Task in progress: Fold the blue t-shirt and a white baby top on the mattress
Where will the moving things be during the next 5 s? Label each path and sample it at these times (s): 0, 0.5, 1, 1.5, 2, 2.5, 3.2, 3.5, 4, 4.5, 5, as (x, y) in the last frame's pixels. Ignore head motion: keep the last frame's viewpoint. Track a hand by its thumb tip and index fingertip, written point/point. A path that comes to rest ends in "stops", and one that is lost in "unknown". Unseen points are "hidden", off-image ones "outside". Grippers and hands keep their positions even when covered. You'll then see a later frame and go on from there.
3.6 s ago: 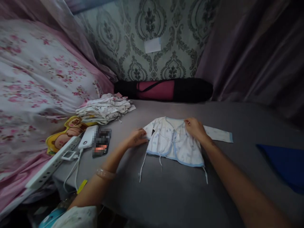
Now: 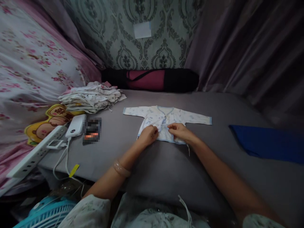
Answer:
left hand: (158, 133)/(158, 133) (163, 133)/(164, 135) (164, 130)/(162, 132) (162, 129)/(162, 130) (161, 130)/(162, 126) (160, 130)/(163, 127) (162, 131)/(162, 129) (164, 134)/(163, 126) (138, 129)/(136, 133) (141, 132)/(138, 135) (158, 126)/(158, 120)
right hand: (169, 130)/(166, 129) (166, 127)/(164, 125) (169, 117)/(166, 119) (169, 115)/(164, 114) (167, 113)/(166, 114) (165, 114)/(165, 113) (169, 114)/(168, 114) (168, 128)/(167, 120) (187, 138)/(189, 142) (186, 142)/(189, 147) (161, 126)/(163, 119)

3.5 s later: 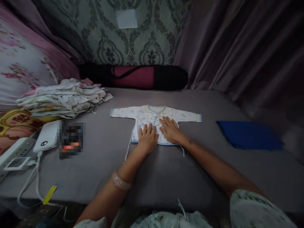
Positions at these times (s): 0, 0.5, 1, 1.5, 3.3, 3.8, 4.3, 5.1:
left hand: (157, 135)/(155, 128) (129, 133)/(127, 137) (133, 135)/(130, 140) (150, 128)/(150, 121) (152, 124)/(149, 118) (179, 118)/(175, 110) (180, 121)/(174, 113) (158, 110)/(159, 104)
right hand: (161, 129)/(160, 121) (180, 138)/(182, 142) (180, 142)/(183, 147) (154, 128)/(155, 119) (199, 118)/(198, 118) (201, 108)/(197, 109) (181, 103)/(179, 101) (176, 105)/(174, 102)

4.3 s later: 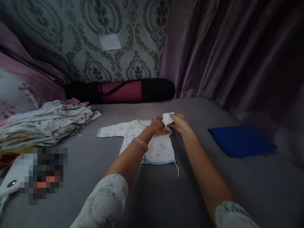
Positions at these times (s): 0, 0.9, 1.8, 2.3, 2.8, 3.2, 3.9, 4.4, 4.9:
left hand: (171, 133)/(165, 124) (148, 124)/(149, 117) (143, 124)/(140, 119) (107, 128)/(102, 128) (104, 129)/(103, 130) (100, 119)/(99, 120) (139, 112)/(140, 117) (129, 125)/(132, 120) (130, 128)/(133, 123)
right hand: (170, 115)/(167, 114) (165, 117)/(163, 114) (156, 127)/(160, 120) (143, 130)/(143, 123) (128, 129)/(132, 122) (128, 131)/(128, 123) (150, 116)/(142, 122) (149, 123)/(147, 123) (155, 125)/(155, 122)

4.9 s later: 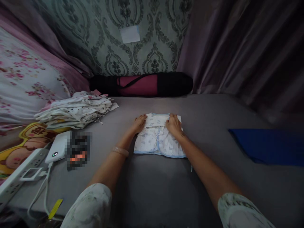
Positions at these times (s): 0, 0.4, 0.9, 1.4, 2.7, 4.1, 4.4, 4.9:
white baby top with blue trim: (160, 135) (161, 135) (161, 135) (161, 135) (160, 138) (163, 138) (166, 149) (165, 136)
left hand: (144, 121)/(147, 117) (158, 122)/(156, 116) (158, 128)/(157, 120) (158, 143)/(158, 133) (133, 156)/(136, 149) (135, 153)/(145, 149) (135, 163)/(144, 159) (142, 132)/(146, 129)
right hand: (169, 120)/(169, 117) (161, 122)/(160, 117) (161, 128)/(159, 120) (161, 140)/(161, 129) (186, 160)/(180, 157) (196, 155)/(185, 151) (202, 167)/(191, 162) (189, 134)/(183, 129)

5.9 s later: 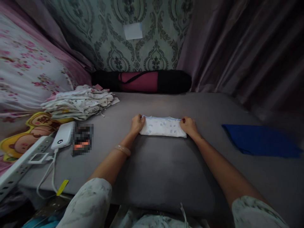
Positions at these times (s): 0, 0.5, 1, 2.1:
left hand: (143, 117)/(143, 119) (145, 116)/(143, 116) (162, 128)/(161, 121) (157, 127)/(155, 120)
right hand: (182, 121)/(181, 120) (182, 120)/(180, 119) (163, 130)/(161, 121) (168, 129)/(166, 121)

